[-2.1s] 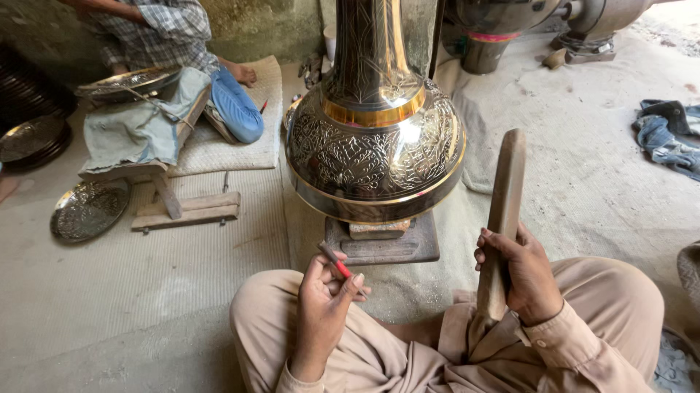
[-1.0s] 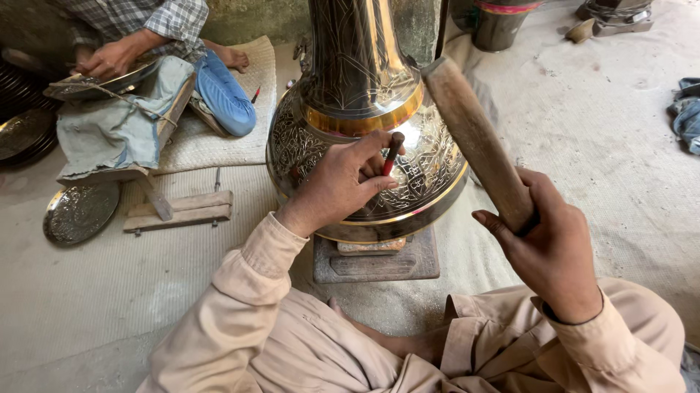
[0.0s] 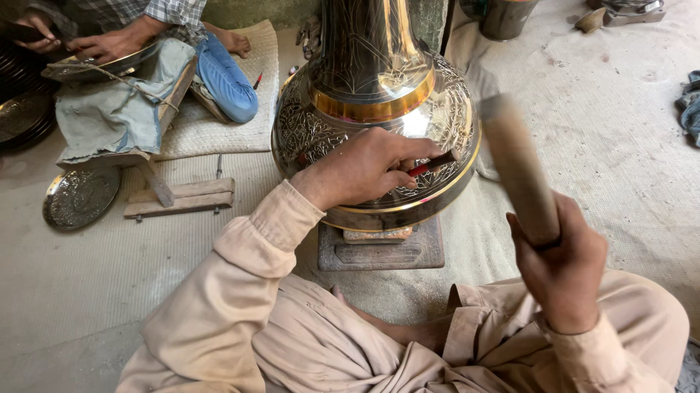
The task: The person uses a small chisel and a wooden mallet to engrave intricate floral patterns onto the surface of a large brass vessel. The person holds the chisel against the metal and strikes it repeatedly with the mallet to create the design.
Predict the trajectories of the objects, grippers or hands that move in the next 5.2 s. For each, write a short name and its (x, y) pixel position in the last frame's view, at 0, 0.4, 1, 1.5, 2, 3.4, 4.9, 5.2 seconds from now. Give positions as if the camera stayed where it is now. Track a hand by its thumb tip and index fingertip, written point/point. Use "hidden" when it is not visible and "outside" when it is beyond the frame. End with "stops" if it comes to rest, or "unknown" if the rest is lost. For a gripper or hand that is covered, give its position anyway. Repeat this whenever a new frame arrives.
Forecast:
small chisel with red band: (422, 168) (430, 181) (437, 190) (408, 157) hidden (404, 149) (430, 189) (436, 190)
wooden stick mallet: (527, 191) (526, 220) (527, 223) (523, 179) (468, 179) (517, 163) (497, 223) (528, 228)
left hand: (414, 175)/(446, 147) (418, 194)/(456, 173) (415, 201)/(456, 187) (412, 179)/(418, 146) (378, 174)/(366, 166) (412, 168)/(414, 138) (416, 201)/(453, 188) (418, 197)/(446, 193)
right hand: (511, 219)/(535, 193) (495, 238)/(522, 231) (492, 241)/(520, 237) (542, 201)/(545, 170) (484, 180)/(473, 121) (544, 172)/(541, 140) (478, 248)/(501, 240) (488, 242)/(511, 236)

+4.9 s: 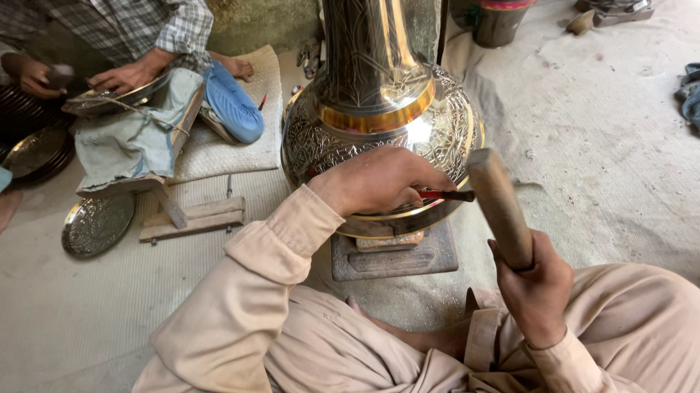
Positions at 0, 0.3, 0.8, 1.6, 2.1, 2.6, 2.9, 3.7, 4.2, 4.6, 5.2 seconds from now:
small chisel with red band: (437, 194) (444, 194) (421, 171) (405, 175) (417, 172) (434, 182) (437, 190) (437, 209) (327, 220) (358, 258) (368, 272)
wooden stick mallet: (507, 224) (539, 226) (518, 201) (502, 198) (530, 190) (507, 211) (529, 227) (496, 251) (529, 234) (550, 287) (519, 287)
left hand: (424, 207)/(459, 191) (426, 203)/(453, 197) (415, 191)/(429, 159) (415, 190)/(413, 166) (420, 189)/(427, 157) (421, 194)/(450, 169) (422, 196)/(457, 185) (415, 218)/(449, 206) (348, 215)/(338, 204) (372, 247)/(360, 238) (378, 255)/(370, 248)
right hand: (491, 249)/(513, 240) (500, 243)/(523, 235) (527, 230)/(539, 204) (529, 215)/(521, 187) (513, 226)/(533, 199) (515, 244)/(524, 219) (499, 245)/(521, 241) (474, 255)/(495, 257) (475, 260)/(488, 252) (481, 264)/(497, 246) (483, 273)/(501, 263)

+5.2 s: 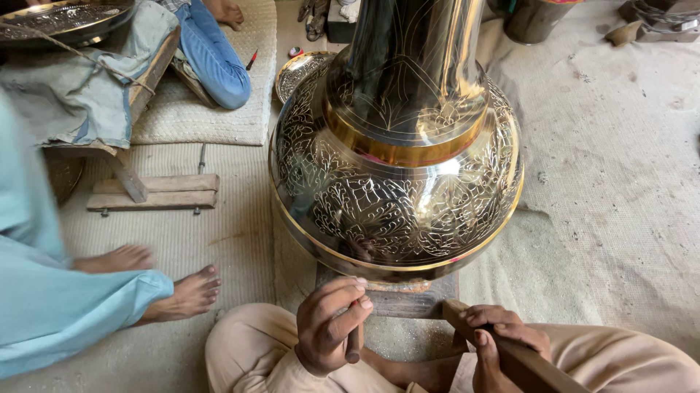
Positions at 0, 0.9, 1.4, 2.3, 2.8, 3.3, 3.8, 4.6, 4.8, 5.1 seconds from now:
small chisel with red band: (357, 327) (374, 283) (447, 253) (462, 269) (467, 273) (472, 285) (464, 268) (446, 256) (415, 246) (388, 249)
wooden stick mallet: (520, 358) (563, 313) (561, 291) (560, 309) (601, 341) (541, 314) (545, 293) (562, 290) (597, 310) (505, 323)
left hand: (370, 300)/(365, 303) (391, 280)/(384, 268) (444, 264)/(476, 234) (457, 283)/(490, 259) (451, 291)/(494, 269) (445, 287)/(491, 284) (441, 285)/(487, 271) (444, 263)/(470, 247) (424, 263)/(424, 239) (405, 256)/(390, 249)
right hand: (481, 330)/(505, 325) (486, 344)/(504, 328) (532, 348)/(571, 306) (568, 357)/(605, 330) (557, 361)/(631, 357) (523, 344)/(568, 331) (512, 329)/(575, 303) (599, 338)/(609, 307) (651, 375)/(655, 346) (601, 376)/(534, 333)

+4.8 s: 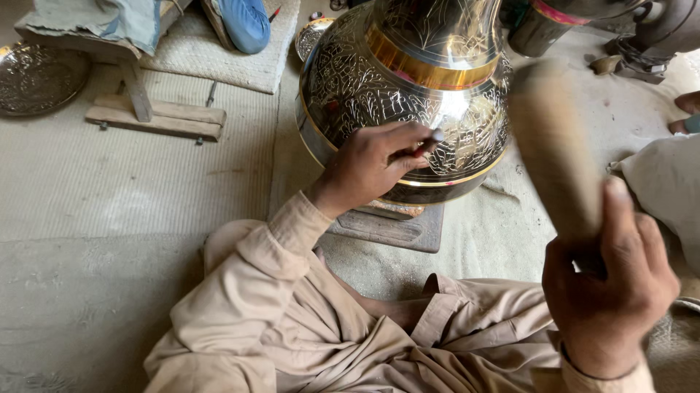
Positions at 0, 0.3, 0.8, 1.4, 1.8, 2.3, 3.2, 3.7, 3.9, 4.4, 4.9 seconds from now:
small chisel with red band: (424, 146) (399, 150) (420, 147) (447, 144) (463, 145) (467, 161) (454, 172) (444, 163) (446, 165) (434, 160) hidden
wooden stick mallet: (563, 180) (499, 172) (472, 193) (550, 180) (575, 200) (561, 216) (562, 238) (519, 214) (518, 214) (536, 206) (446, 158)
left hand: (428, 163)/(434, 140) (413, 158)/(401, 150) (407, 161)/(401, 154) (446, 156)/(472, 123) (454, 156)/(482, 136) (446, 173)/(483, 157) (441, 184)/(470, 171) (435, 167)/(461, 154) (435, 172)/(463, 159) (433, 161)/(453, 154) (395, 157)/(391, 148)
right hand: (592, 236)/(602, 188) (562, 211)/(525, 162) (530, 225)/(488, 177) (595, 239)/(610, 194) (568, 250)/(595, 209) (521, 255)/(564, 224) (519, 250)/(560, 232) (532, 261)/(555, 227) (526, 258)/(550, 226) (518, 245)/(561, 211) (488, 162)/(438, 119)

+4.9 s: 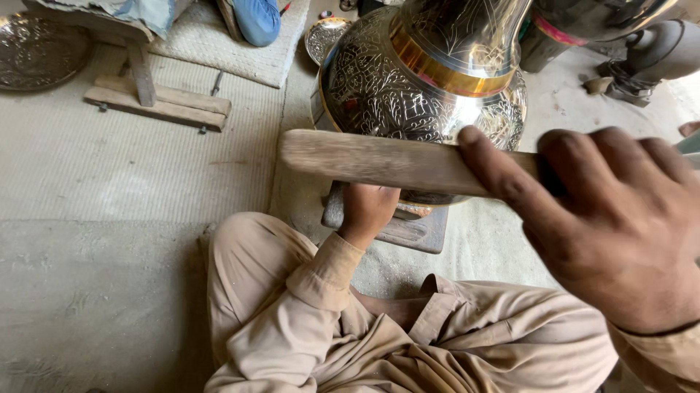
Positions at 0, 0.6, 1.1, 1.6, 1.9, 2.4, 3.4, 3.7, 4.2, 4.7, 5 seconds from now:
small chisel with red band: hidden hidden (373, 176) (459, 141) (470, 142) (468, 150) hidden hidden (401, 164) (465, 156) (483, 175)
wooden stick mallet: (481, 171) (507, 192) (520, 215) (561, 154) (570, 160) (554, 173) (537, 196) (566, 214) (541, 209) (570, 197) (545, 214)
left hand: (409, 167)/(405, 157) (397, 177)/(387, 169) (401, 178)/(376, 167) (458, 161)/(470, 131) (467, 163)/(484, 129) (468, 165)/(491, 130) (421, 169)/(417, 167) (425, 173)/(412, 166) (422, 171)/(413, 167) (468, 170)/(480, 147) (468, 184)/(498, 172)
right hand: (520, 178)/(479, 134) (463, 194)/(403, 154) (508, 216)/(455, 165) (550, 204)/(593, 179) (545, 199)/(584, 182) (580, 187)/(591, 172) (551, 183)/(568, 139) (532, 192)/(548, 145) (546, 196)/(558, 142) (598, 209)/(598, 192) (548, 240)/(560, 231)

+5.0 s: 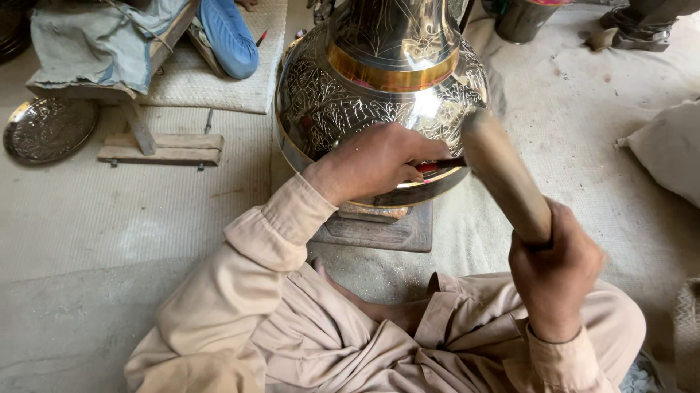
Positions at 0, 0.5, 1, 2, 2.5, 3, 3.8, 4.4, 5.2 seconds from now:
small chisel with red band: (433, 166) (426, 147) (422, 146) (388, 155) (427, 170) (439, 198) (436, 196) (435, 185) (344, 196)
wooden stick mallet: (514, 193) (521, 202) (529, 173) (530, 179) (524, 205) (494, 231) (487, 228) (510, 242) (520, 265)
left hand: (421, 178)/(448, 160) (429, 167)/(448, 139) (421, 167)/(435, 129) (400, 169)/(394, 150) (422, 182)/(448, 162) (412, 201)/(449, 197) (409, 193)/(433, 202) (422, 190)/(446, 186) (363, 199)/(353, 188)
right hand: (522, 220)/(532, 209) (496, 224)/(516, 227) (529, 195)/(545, 191) (531, 204)/(549, 187) (504, 236)/(517, 223) (463, 251)/(484, 249) (454, 241)/(474, 245) (460, 246)/(477, 248) (422, 234)/(441, 233)

